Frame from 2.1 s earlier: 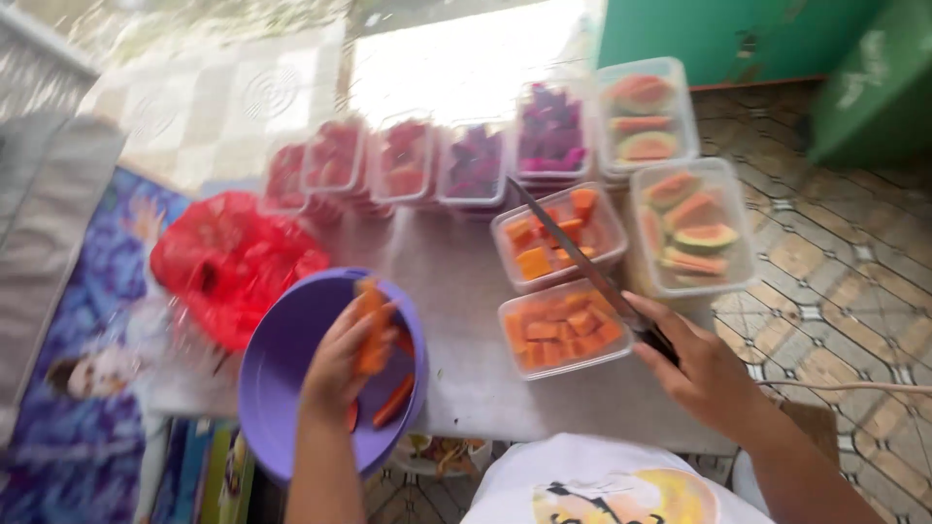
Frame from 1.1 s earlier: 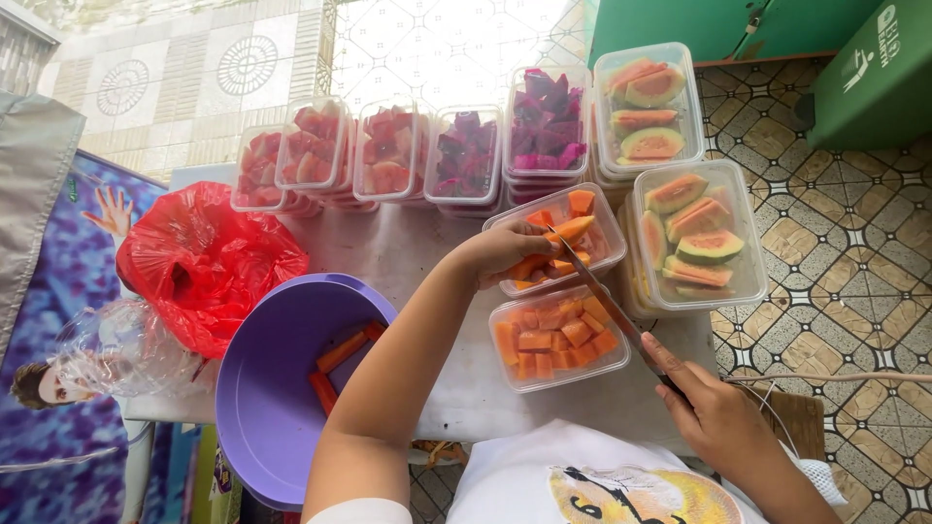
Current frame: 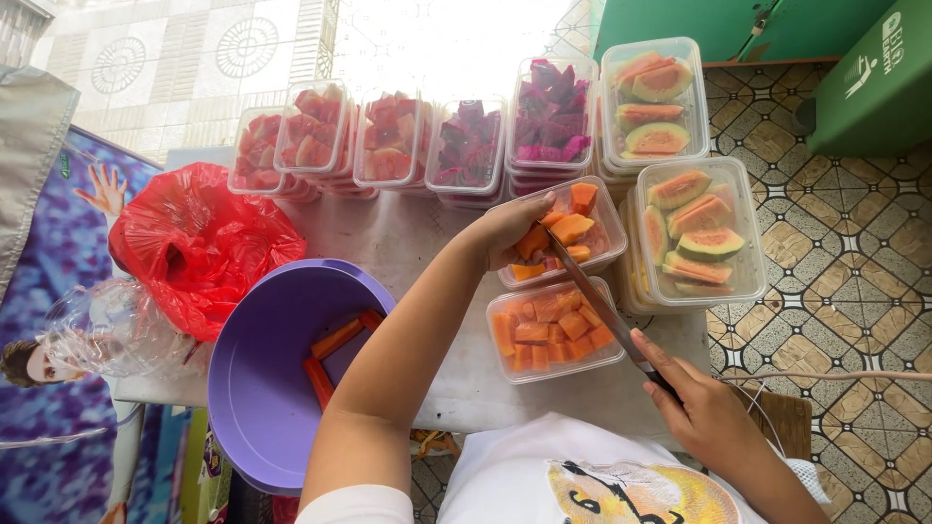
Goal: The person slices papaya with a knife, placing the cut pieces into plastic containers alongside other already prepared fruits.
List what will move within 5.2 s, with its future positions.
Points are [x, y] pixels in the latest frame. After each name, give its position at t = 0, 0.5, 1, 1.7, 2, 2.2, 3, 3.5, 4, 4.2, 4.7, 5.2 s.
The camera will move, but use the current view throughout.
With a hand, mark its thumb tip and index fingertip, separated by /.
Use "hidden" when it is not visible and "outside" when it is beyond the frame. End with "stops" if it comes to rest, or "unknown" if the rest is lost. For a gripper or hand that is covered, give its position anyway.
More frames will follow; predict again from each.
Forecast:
black-handled kitchen knife: [619, 327] [627, 325] [635, 320] [628, 328] [636, 326] [643, 330] [656, 313] [660, 315] [658, 314] [656, 314] [654, 314] [641, 316]
left hand: [555, 192]/[569, 223] [557, 228]/[560, 219] [548, 246]/[546, 223] [589, 232]/[561, 216] [576, 241]/[572, 230] [567, 238]/[573, 222] [506, 255]/[519, 247] [524, 271]/[522, 252] [527, 260]/[539, 242] [511, 268]/[536, 242] [519, 272]/[541, 238] [489, 245]/[495, 225]
right hand: [652, 388]/[638, 332] [662, 386]/[650, 327] [667, 380]/[657, 323] [657, 388]/[644, 331] [669, 394]/[651, 337] [679, 402]/[661, 343] [693, 399]/[684, 335] [693, 402]/[687, 339] [691, 403]/[686, 338] [691, 403]/[683, 341] [687, 402]/[682, 338] [670, 399]/[669, 338]

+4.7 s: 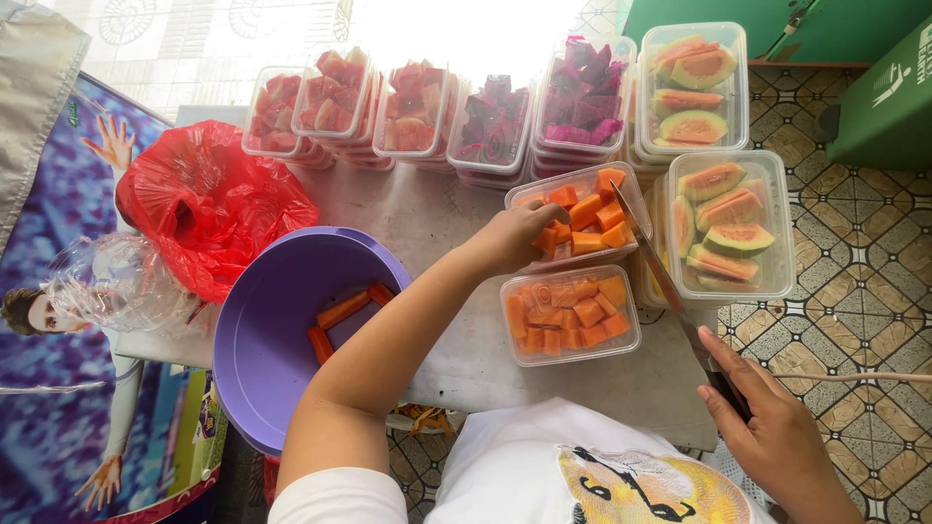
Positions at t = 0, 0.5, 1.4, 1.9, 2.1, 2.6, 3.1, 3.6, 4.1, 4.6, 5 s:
black-handled kitchen knife: [679, 306] [664, 307] [541, 338] [530, 352] [610, 310] [665, 330] [645, 319] [650, 325] [642, 319] [645, 315] [634, 320]
peeled papaya strip: hidden hidden [387, 355] [386, 345] [387, 347] [327, 345] [477, 269] [577, 223] [579, 217] [569, 220] [567, 222]
left hand: [539, 255]/[565, 222] [512, 224]/[520, 204] [386, 363]/[385, 347] [379, 346]/[385, 336] [379, 343]/[381, 336] [335, 352]/[343, 342] [463, 246]/[504, 253] [582, 234]/[594, 223] [590, 229]/[597, 218] [580, 192]/[595, 218] [569, 171]/[598, 219]
right hand: [705, 396]/[705, 332] [687, 392]/[692, 331] [559, 412]/[562, 349] [536, 419]/[547, 355] [586, 369]/[622, 323] [640, 384]/[683, 341] [658, 401]/[676, 339] [676, 397]/[675, 344] [663, 388]/[664, 333] [670, 388]/[670, 331] [667, 396]/[661, 340]

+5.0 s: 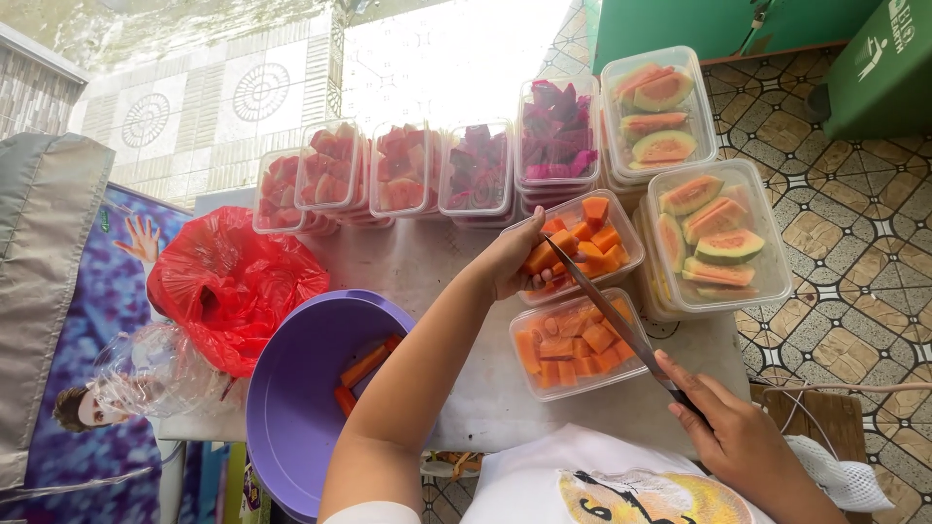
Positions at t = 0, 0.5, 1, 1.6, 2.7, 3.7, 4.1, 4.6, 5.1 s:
black-handled kitchen knife: [632, 338] [628, 357] [669, 347] [690, 351] [696, 346] [679, 362] [681, 361] [695, 371] [624, 410]
left hand: [542, 206]/[578, 246] [564, 232]/[572, 249] [553, 261]/[553, 240] [565, 235]/[583, 201] [605, 224]/[595, 206] [591, 195]/[582, 200] [557, 274]/[566, 256] [599, 259]/[600, 235] [374, 269]/[372, 255]
right hand: [678, 411]/[661, 355] [663, 413]/[647, 357] [704, 417]/[696, 352] [719, 422]/[718, 357] [724, 424]/[727, 360] [707, 435]/[704, 371] [706, 433]/[706, 369] [721, 454]/[721, 388] [668, 465]/[639, 420]

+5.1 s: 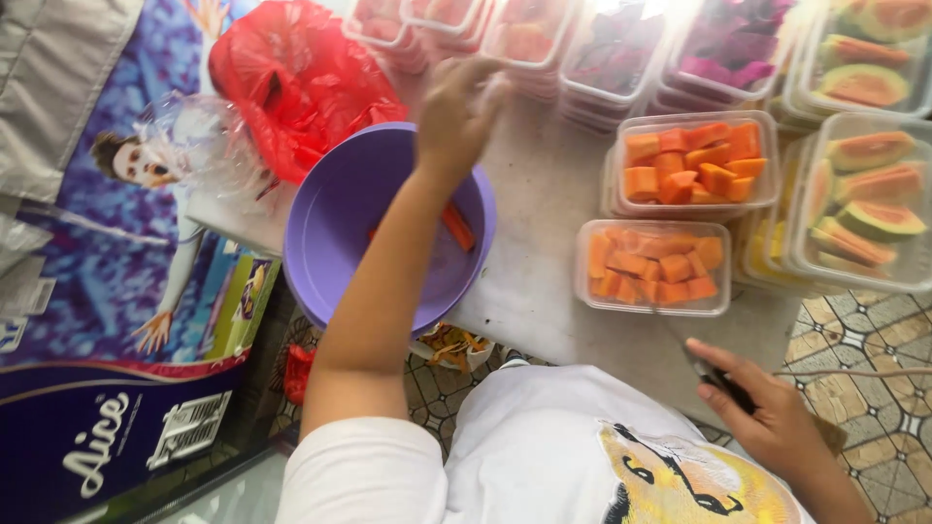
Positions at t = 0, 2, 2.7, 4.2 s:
black-handled kitchen knife: [677, 338] [559, 309] stops
clear plastic lid: hidden hidden [686, 205] [679, 155]
left hand: [503, 83]/[505, 68] [367, 181]/[359, 163] [503, 166]/[497, 150] [605, 179]/[599, 182]
right hand: [702, 398]/[693, 349] [684, 358]/[760, 325] [722, 213]/[682, 197] [632, 199]/[683, 134]

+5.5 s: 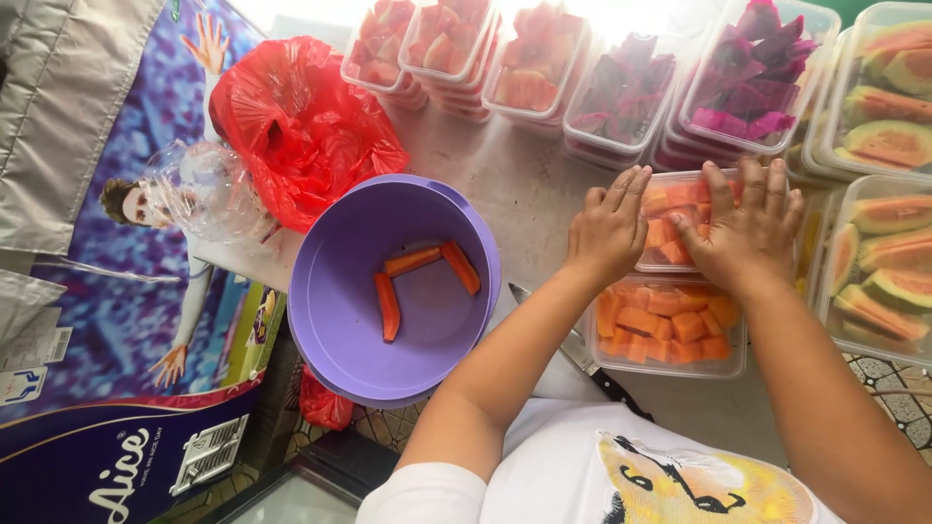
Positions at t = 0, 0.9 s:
clear plastic lid: [696, 221] [704, 242]
left hand: [641, 214]/[645, 169] [544, 260]/[504, 221]
right hand: [676, 218]/[707, 167] [675, 281]/[677, 270]

